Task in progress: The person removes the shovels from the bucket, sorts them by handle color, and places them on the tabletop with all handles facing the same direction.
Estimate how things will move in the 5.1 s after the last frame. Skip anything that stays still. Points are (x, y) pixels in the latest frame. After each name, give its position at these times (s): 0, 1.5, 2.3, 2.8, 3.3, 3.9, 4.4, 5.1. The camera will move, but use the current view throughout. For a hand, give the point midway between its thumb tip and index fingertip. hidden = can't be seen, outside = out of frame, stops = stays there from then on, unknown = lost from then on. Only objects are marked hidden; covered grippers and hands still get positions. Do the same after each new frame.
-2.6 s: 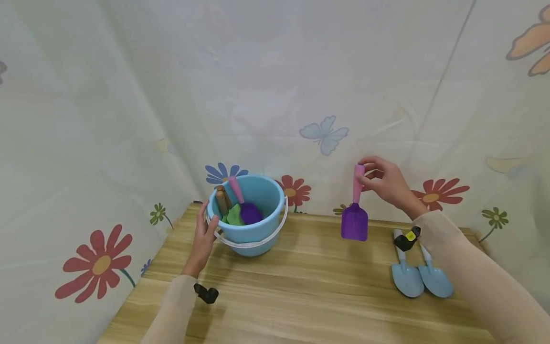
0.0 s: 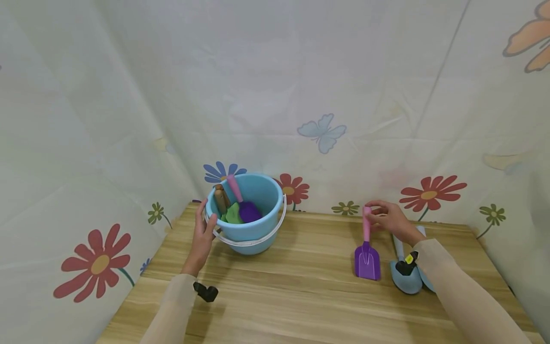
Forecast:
purple shovel with pink handle: (367, 246) (367, 255) (367, 259) stops
right hand: (357, 209) (355, 220) (355, 224) (355, 225) (355, 226) (356, 226) (358, 225) (357, 222)

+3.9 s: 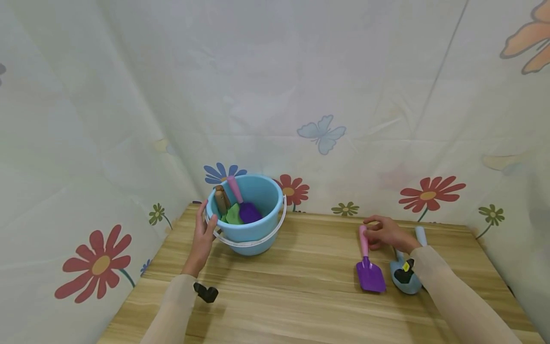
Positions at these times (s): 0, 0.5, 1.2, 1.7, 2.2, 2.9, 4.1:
right hand: (355, 227) (358, 226) (356, 222) (352, 215) (346, 209) (340, 201) (312, 181)

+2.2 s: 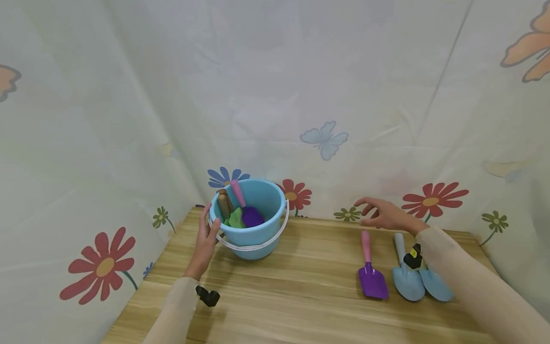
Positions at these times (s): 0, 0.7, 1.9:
right hand: (349, 214) (342, 206) (314, 185)

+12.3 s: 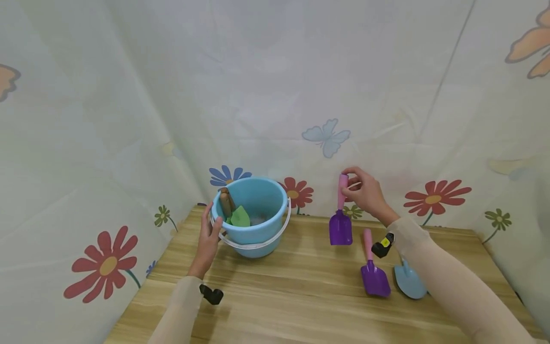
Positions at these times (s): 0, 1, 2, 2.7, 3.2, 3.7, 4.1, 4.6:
purple shovel with pink handle: (340, 212) (342, 239) (347, 253) (349, 261) stops
right hand: (335, 182) (336, 208) (339, 219) (339, 228) (339, 229) (340, 230) stops

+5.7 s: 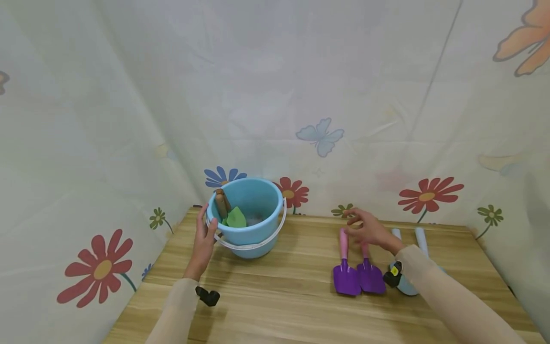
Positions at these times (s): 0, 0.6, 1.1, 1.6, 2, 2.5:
right hand: (336, 221) (332, 215) (328, 208) (324, 200) (314, 194) (299, 184)

